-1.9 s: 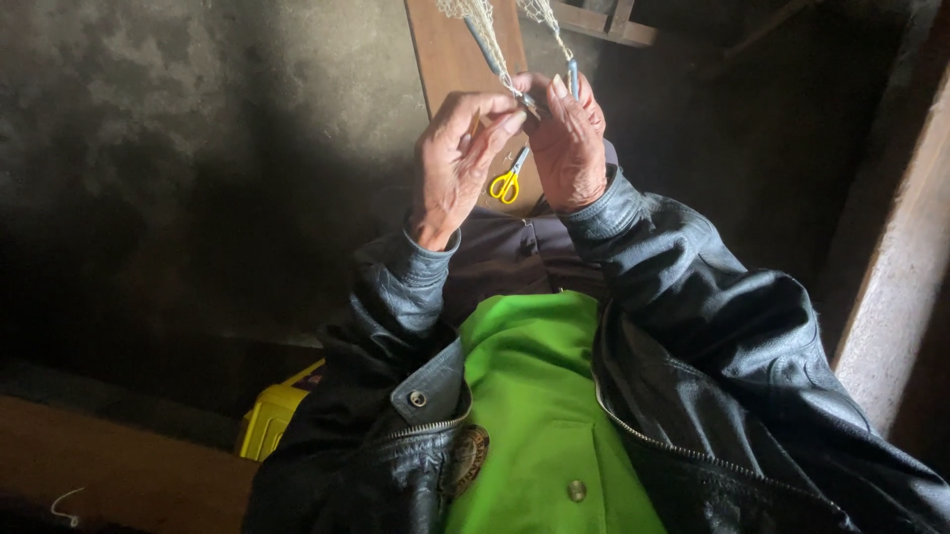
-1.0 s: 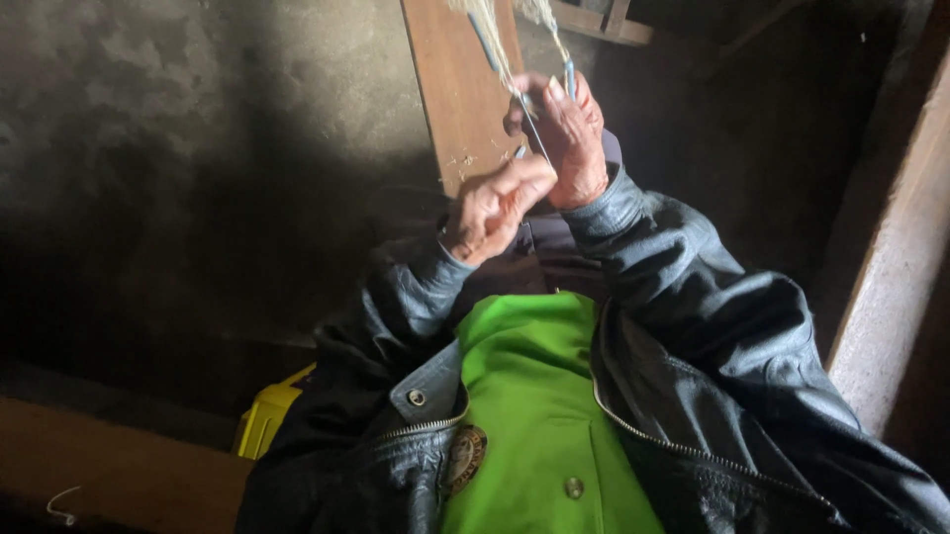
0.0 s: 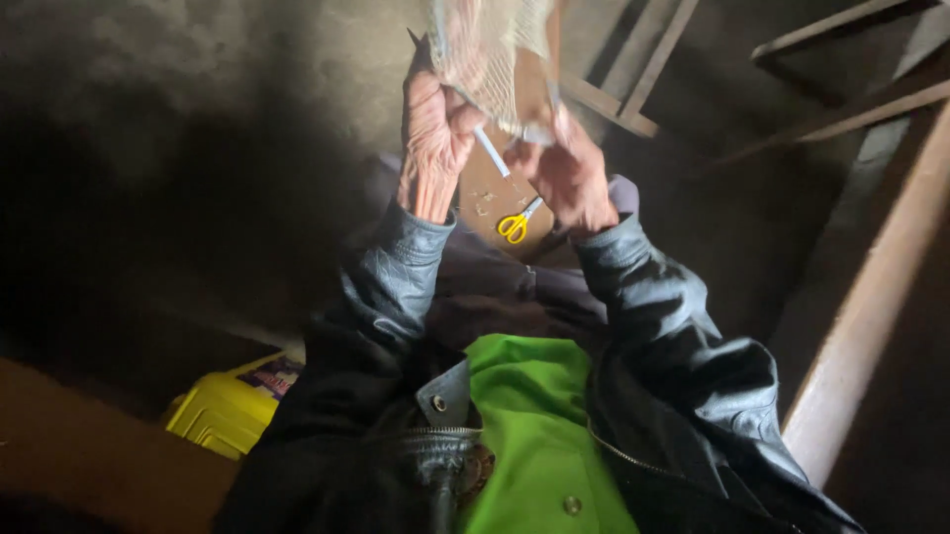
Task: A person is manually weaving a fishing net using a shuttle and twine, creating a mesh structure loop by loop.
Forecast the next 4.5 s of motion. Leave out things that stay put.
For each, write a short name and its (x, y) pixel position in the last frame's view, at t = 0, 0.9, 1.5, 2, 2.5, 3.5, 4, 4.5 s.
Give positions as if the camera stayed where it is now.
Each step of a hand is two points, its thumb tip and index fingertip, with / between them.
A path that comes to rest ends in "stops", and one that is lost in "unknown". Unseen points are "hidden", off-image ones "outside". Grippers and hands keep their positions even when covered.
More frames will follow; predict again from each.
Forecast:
cream fishing net with metal weights: (497, 59) (458, 26) (495, 52) (509, 83) (535, 107) (515, 127) (507, 133) (504, 136)
white netting shuttle with orange tip: (478, 133) (391, 103) (383, 105) (398, 128) (431, 159) (415, 157) (422, 168) (426, 167)
left hand: (463, 83)/(460, 39) (338, 30)/(343, 5) (357, 36)/(336, 42) (379, 50)/(355, 73) (426, 95)/(417, 86) (411, 102)/(397, 101) (418, 112)/(403, 113) (420, 114)/(421, 114)
right hand: (556, 116)/(534, 116) outside (644, 76)/(625, 56) (647, 111)/(637, 109) (639, 155)/(632, 152) (616, 150)/(603, 142) (602, 149)/(594, 148) (602, 146)/(590, 149)

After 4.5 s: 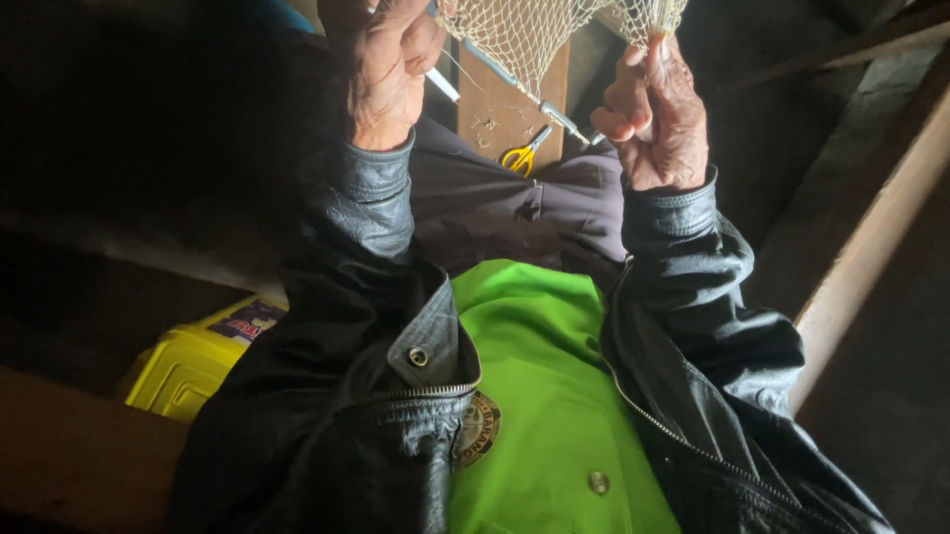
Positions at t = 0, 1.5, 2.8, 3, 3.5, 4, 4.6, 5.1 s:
cream fishing net with metal weights: (534, 33) (521, 35) (547, 14) (540, 6) (560, 17) (579, 14) (588, 15) (587, 16)
white netting shuttle with orange tip: (430, 74) (435, 71) (432, 67) (427, 65) (453, 61) (474, 55) stops
left hand: outside outside outside outside outside (508, 1)/outside outside outside
right hand: (658, 50)/(642, 55) (623, 89)/(652, 99) (700, 78)/(706, 63) (694, 82)/(701, 70) (666, 101)/(671, 86) (599, 86)/(577, 41) (592, 84)/(588, 73) (594, 82)/(590, 70)

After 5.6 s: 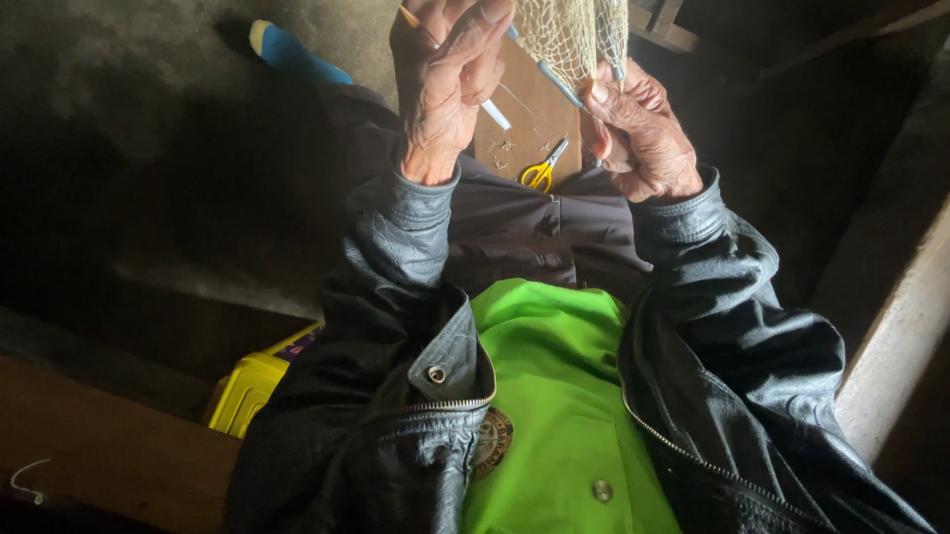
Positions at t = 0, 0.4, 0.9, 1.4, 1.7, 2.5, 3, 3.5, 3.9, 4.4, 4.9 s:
cream fishing net with metal weights: (570, 37) (559, 38) (547, 32) (574, 42) (559, 30) outside outside outside outside outside outside
white netting shuttle with orange tip: (472, 89) (471, 88) (455, 82) hidden hidden hidden (446, 194) (466, 188) (515, 111) (470, 100) (448, 103)
left hand: (500, 19)/(481, 5) (474, 13)/outside outside/(418, 14) (488, 189)/(543, 156) (470, 202)/(497, 155) (497, 160)/(503, 160) (500, 150)/(513, 151) (428, 75)/(477, 79) outside outside outside
right hand: (588, 95)/(583, 97) (603, 68)/(593, 93) (619, 60)/(591, 82) (622, 56)/(596, 73) (622, 40)/(602, 57) outside outside (617, 23)/(620, 9) (600, 36)/(607, 27) outside outside

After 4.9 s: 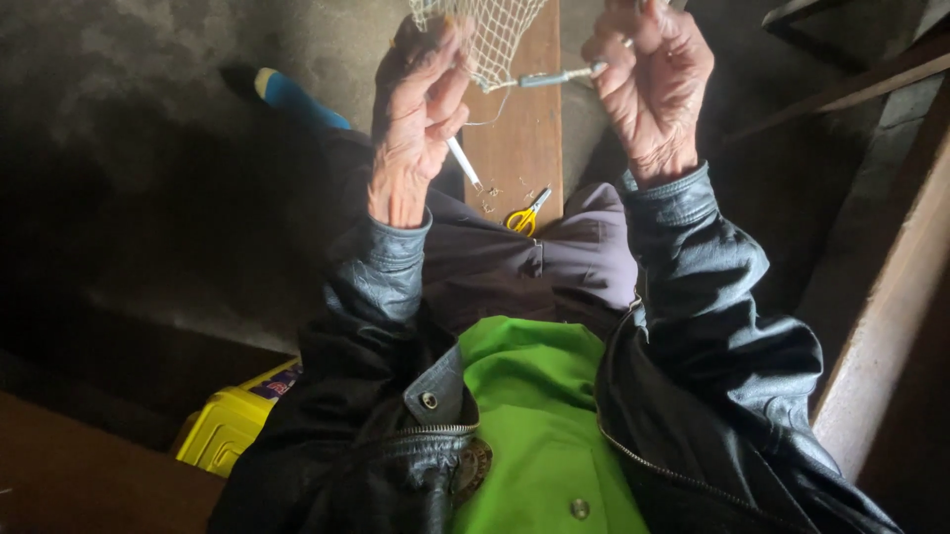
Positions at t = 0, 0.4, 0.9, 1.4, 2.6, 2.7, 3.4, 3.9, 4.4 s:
cream fishing net with metal weights: (508, 37) (496, 63) (495, 61) (507, 60) (517, 67) (529, 67) (534, 74) (524, 75) (542, 67)
white netting shuttle with orange tip: (453, 145) (462, 144) (461, 143) (459, 139) (457, 141) (450, 150) (377, 171) (359, 191) (448, 213)
left hand: (450, 55)/(456, 39) (474, 59)/(476, 48) (470, 61)/(470, 53) (463, 56)/(466, 55) (465, 62)/(471, 35) (437, 52)/(474, 43) (236, 107)/(329, 104) (225, 134)/(301, 138) (381, 131)/(430, 154)
right hand: (647, 16)/(646, 9) (598, 28)/(571, 53) (517, 59)/(515, 71) (542, 70)/(545, 80) (556, 80)/(541, 74) (556, 76)/(548, 74) (561, 85)/(544, 62) (562, 86)/(557, 85) (546, 112)/(582, 114)

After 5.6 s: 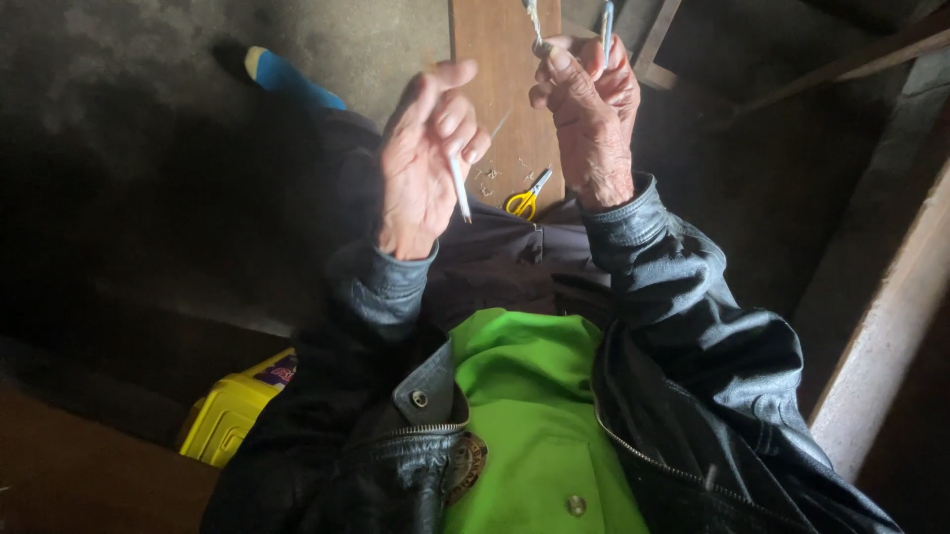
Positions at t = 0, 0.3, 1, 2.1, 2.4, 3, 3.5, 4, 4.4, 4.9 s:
cream fishing net with metal weights: (542, 24) (539, 27) (544, 33) (576, 28) (567, 29) (574, 32) (570, 28) (608, 35) (611, 35) (603, 38)
white netting shuttle with orange tip: (456, 169) (483, 115) (503, 98) (504, 104) (506, 99) (514, 99) (536, 81) (542, 84) (547, 86) (554, 89)
left hand: (426, 86)/(464, 73) (434, 201)/(480, 90) (516, 98)/(519, 89) (523, 98)/(525, 77) (535, 80)/(542, 63) (539, 69)/(551, 59) (536, 82)/(535, 38) (576, 46)/(579, 33) (573, 29)/(597, 10) (586, 48)/(581, 21)
right hand: (561, 58)/(586, 76) (557, 61)/(585, 82) (564, 69)/(586, 84) (589, 66)/(607, 82) (582, 70)/(601, 88) (588, 70)/(602, 83) (576, 72)/(600, 93) (576, 79)/(598, 103) (583, 75)/(596, 91) (575, 79)/(594, 103)

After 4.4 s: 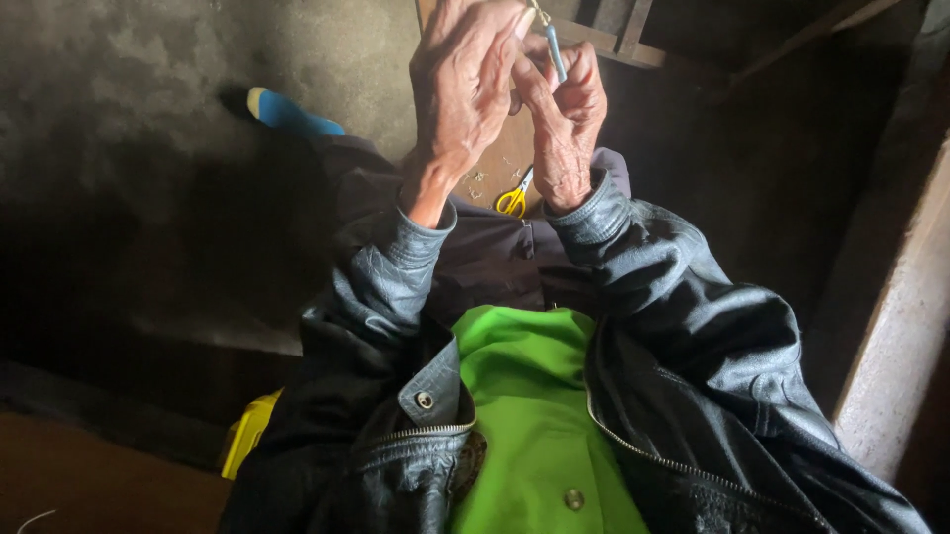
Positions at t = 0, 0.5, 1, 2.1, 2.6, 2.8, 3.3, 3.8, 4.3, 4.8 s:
cream fishing net with metal weights: (546, 27) (539, 31) (530, 38) (513, 38) (490, 45) (483, 43) (494, 38) (510, 23) (489, 29) (474, 24)
white netting shuttle with orange tip: (490, 86) (495, 89) hidden (455, 96) (447, 99) (436, 99) (439, 133) (427, 125) (441, 147) hidden
left hand: (508, 27)/(524, 5) (518, 44)/(510, 18) unknown
right hand: (525, 70)/(543, 84) (518, 75)/(543, 96) (513, 75)/(539, 93) (514, 82)/(536, 95) (501, 77)/(522, 88) (497, 76)/(513, 85) (500, 64)/(523, 76) (509, 61)/(515, 47) (499, 50)/(530, 61) (482, 37)/(504, 47)

